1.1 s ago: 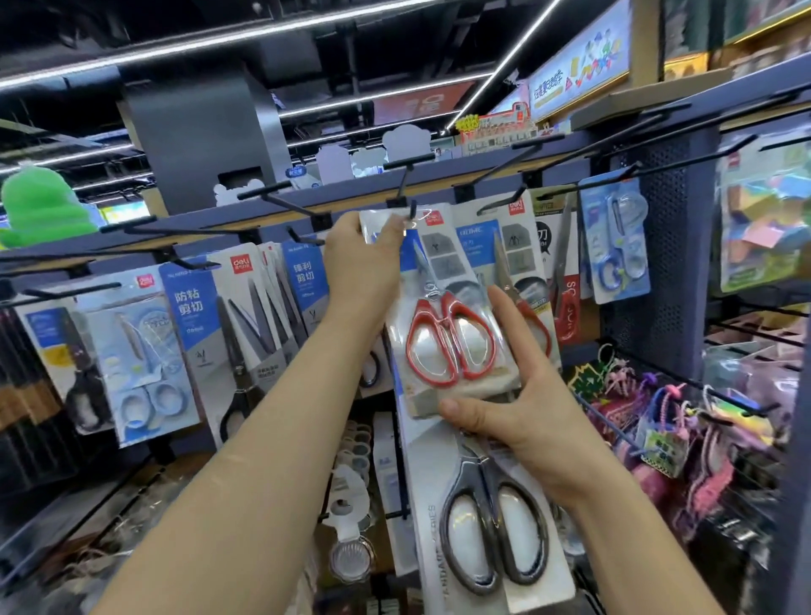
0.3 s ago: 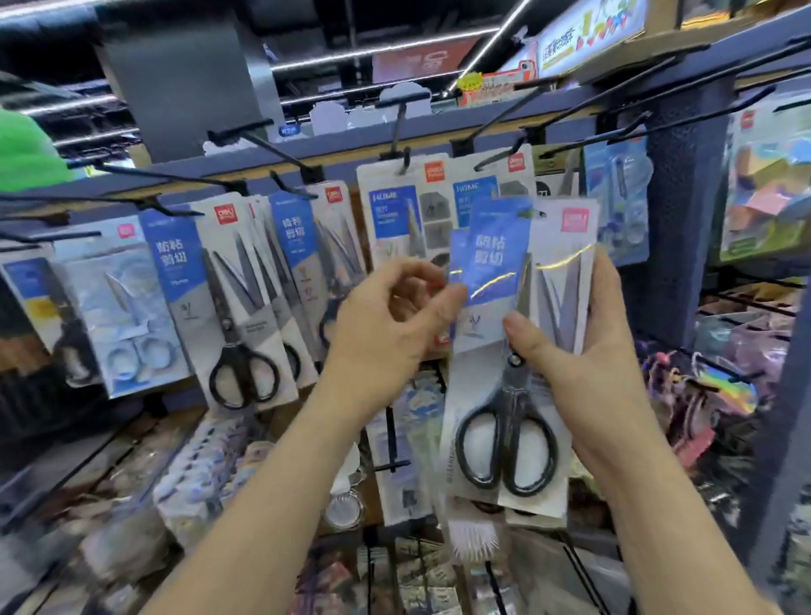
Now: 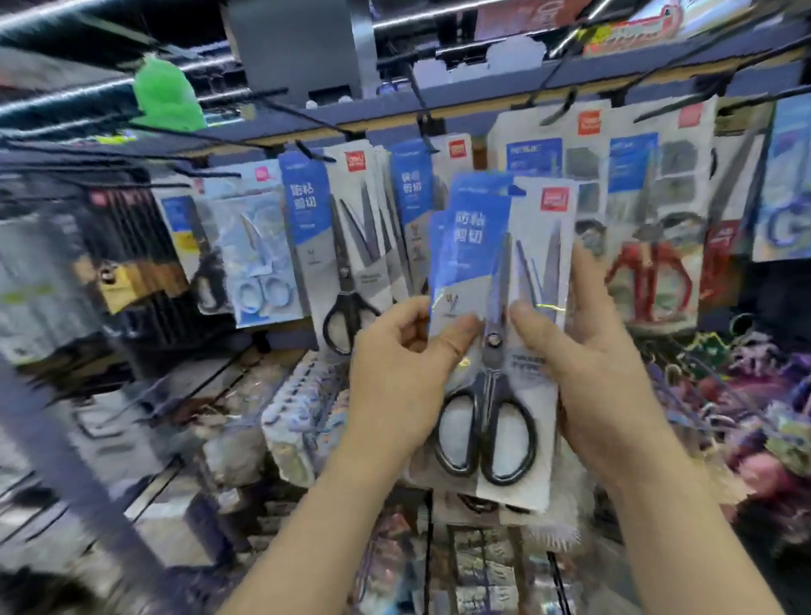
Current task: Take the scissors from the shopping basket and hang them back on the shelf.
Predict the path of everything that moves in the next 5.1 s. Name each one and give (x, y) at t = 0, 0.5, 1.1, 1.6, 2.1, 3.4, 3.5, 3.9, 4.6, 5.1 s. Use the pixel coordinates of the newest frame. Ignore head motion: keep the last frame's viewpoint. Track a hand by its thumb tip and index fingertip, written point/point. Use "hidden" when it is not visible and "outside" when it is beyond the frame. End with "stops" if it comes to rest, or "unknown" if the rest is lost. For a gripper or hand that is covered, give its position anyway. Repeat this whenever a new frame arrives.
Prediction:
black-handled scissors in blue and white pack: (497, 340) (244, 365) (109, 386) (124, 393) (183, 360) (329, 269) (335, 264) (292, 288) hidden hidden
black-handled scissors in blue and white pack: hidden (254, 418) (188, 403) (134, 366) (236, 325) (408, 281) (396, 283) (335, 294) (325, 276) (336, 265)
left hand: (471, 318)/(474, 311) (178, 336)/(163, 307) (29, 282)/(9, 254) (98, 265)/(109, 285) (140, 244)/(131, 232) (310, 145)/(313, 139) (311, 146)/(311, 134) (283, 148)/(283, 139) (298, 138)/(309, 144) (320, 294)/(303, 228)
right hand: (502, 310)/(537, 227) (220, 397)/(224, 314) (192, 350)/(207, 291) (139, 313)/(135, 322) (260, 326)/(240, 317) (418, 302)/(401, 264) (413, 300)/(418, 238) (353, 326)/(384, 257) (344, 304)/(381, 257) (349, 299)/(380, 260)

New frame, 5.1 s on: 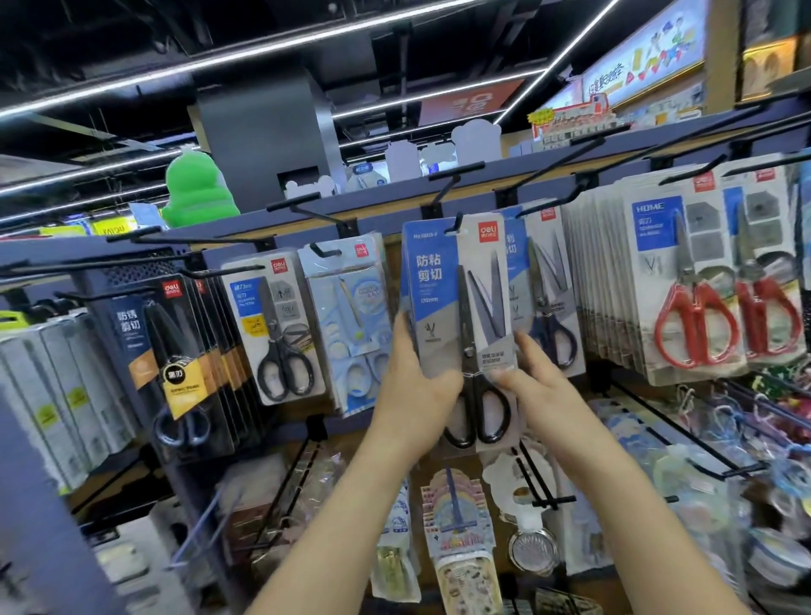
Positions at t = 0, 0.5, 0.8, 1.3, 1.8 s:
left hand: (465, 364)/(425, 297) (457, 376)/(419, 288) (459, 387)/(413, 311) (442, 396)/(434, 310) (434, 409)/(410, 319)
right hand: (484, 366)/(497, 322) (506, 360)/(510, 299) (478, 422)/(496, 336) (479, 419)/(494, 337) (496, 404)/(523, 327)

